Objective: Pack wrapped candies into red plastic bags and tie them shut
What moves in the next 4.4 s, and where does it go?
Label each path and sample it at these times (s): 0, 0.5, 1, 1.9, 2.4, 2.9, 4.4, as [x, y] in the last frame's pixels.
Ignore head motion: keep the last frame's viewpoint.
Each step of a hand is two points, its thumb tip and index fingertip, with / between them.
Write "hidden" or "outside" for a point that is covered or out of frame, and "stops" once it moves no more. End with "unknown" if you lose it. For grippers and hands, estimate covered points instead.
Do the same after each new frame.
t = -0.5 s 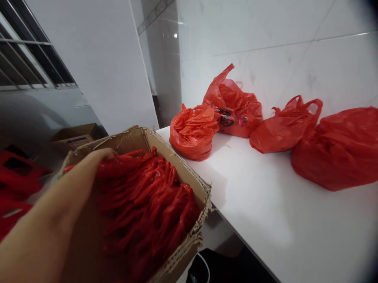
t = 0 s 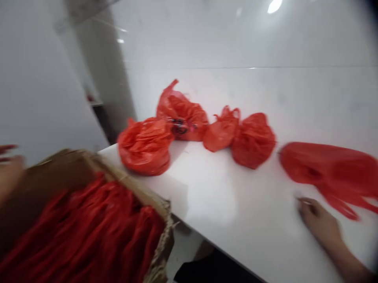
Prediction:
red plastic bag: hidden [250, 140] [347, 215] [351, 200] [312, 195] [315, 212] [353, 264]

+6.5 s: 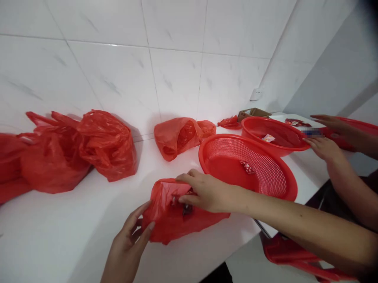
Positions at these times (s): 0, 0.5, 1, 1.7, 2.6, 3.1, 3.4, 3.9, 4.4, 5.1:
red plastic bag: [180, 214] [184, 220] [184, 220] [175, 226] hidden [105, 269] [118, 260] [139, 205] [145, 210] [159, 190]
red white-dotted candy: [247, 167] hidden hidden [174, 220] hidden hidden hidden hidden hidden hidden
dark wrapped candy: [187, 208] [176, 231] [176, 231] [176, 231] hidden hidden hidden hidden hidden hidden
dark red wrapped candy: [175, 200] [162, 215] [162, 215] [162, 215] hidden hidden hidden hidden hidden hidden
left hand: [154, 219]/[149, 202] [152, 222]/[144, 201] [141, 214]/[137, 202] [132, 226]/[129, 230] [49, 129]/[62, 148] [157, 166]/[160, 169] [141, 159]/[140, 179] [141, 184]/[147, 185] [125, 186]/[135, 185] [146, 177]/[148, 176]

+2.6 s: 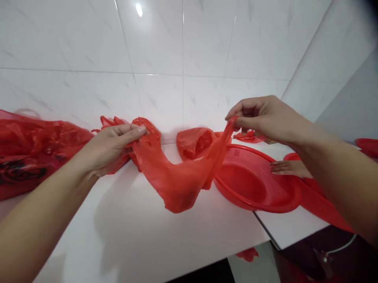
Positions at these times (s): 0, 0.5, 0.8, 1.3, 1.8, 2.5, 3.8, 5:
red plastic bag: [180, 181] [169, 188] [168, 196] [173, 179] [174, 187] [179, 182] [185, 178] [114, 201]
left hand: [145, 124]/[144, 135] [189, 153]/[188, 158] [176, 149]/[174, 163] [171, 169]/[175, 170] [159, 169]/[165, 171] [168, 171]/[169, 171] [169, 173]/[169, 171] [142, 161]/[134, 163]
right hand: [230, 125]/[227, 126] [176, 140]/[164, 130] [183, 156]/[180, 155] [181, 158]/[175, 155] [195, 166]/[196, 173] [190, 170]/[191, 170] [204, 168]/[203, 169] [187, 164]/[181, 162]

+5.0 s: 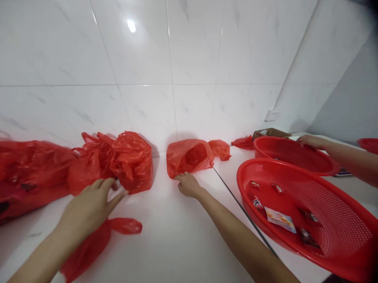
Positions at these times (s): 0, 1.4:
red plastic bag: [189, 157] [183, 218]
left hand: [123, 189]/[114, 191] [159, 216]/[155, 212]
right hand: [182, 182]/[176, 179] [211, 213]/[214, 215]

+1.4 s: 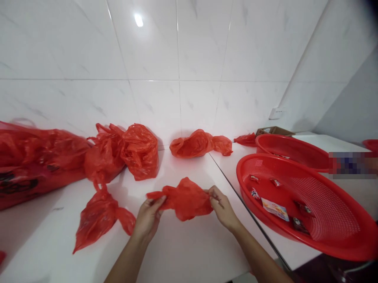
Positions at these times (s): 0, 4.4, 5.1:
red plastic bag: [186, 199] [192, 227] [192, 229]
pink and orange snack packet: [275, 209] [225, 185] [194, 225]
left hand: [165, 196]/[162, 193] [138, 217]/[148, 194] [138, 211]/[147, 189]
right hand: [211, 197]/[213, 199] [231, 187]/[227, 185] [210, 187]/[200, 179]

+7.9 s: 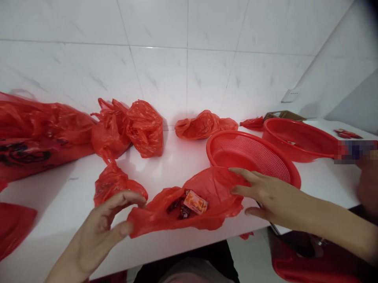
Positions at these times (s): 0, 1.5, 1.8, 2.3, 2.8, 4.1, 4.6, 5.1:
red plastic bag: [189, 204] [165, 170] [161, 170] [172, 165] [168, 183] [172, 184] [174, 181] [174, 178]
left hand: [139, 216]/[144, 204] [183, 131]/[183, 142] [169, 127]/[175, 142] [165, 152]/[172, 149] [161, 164]/[170, 154] [163, 168]/[165, 172] [166, 168]/[167, 171] [165, 165]/[169, 168]
right hand: [248, 210]/[233, 197] [165, 114]/[152, 104] [180, 135]/[176, 134] [176, 136]/[169, 133] [171, 162]/[167, 161] [180, 164]/[181, 168] [187, 161]/[188, 165] [190, 159]/[190, 162]

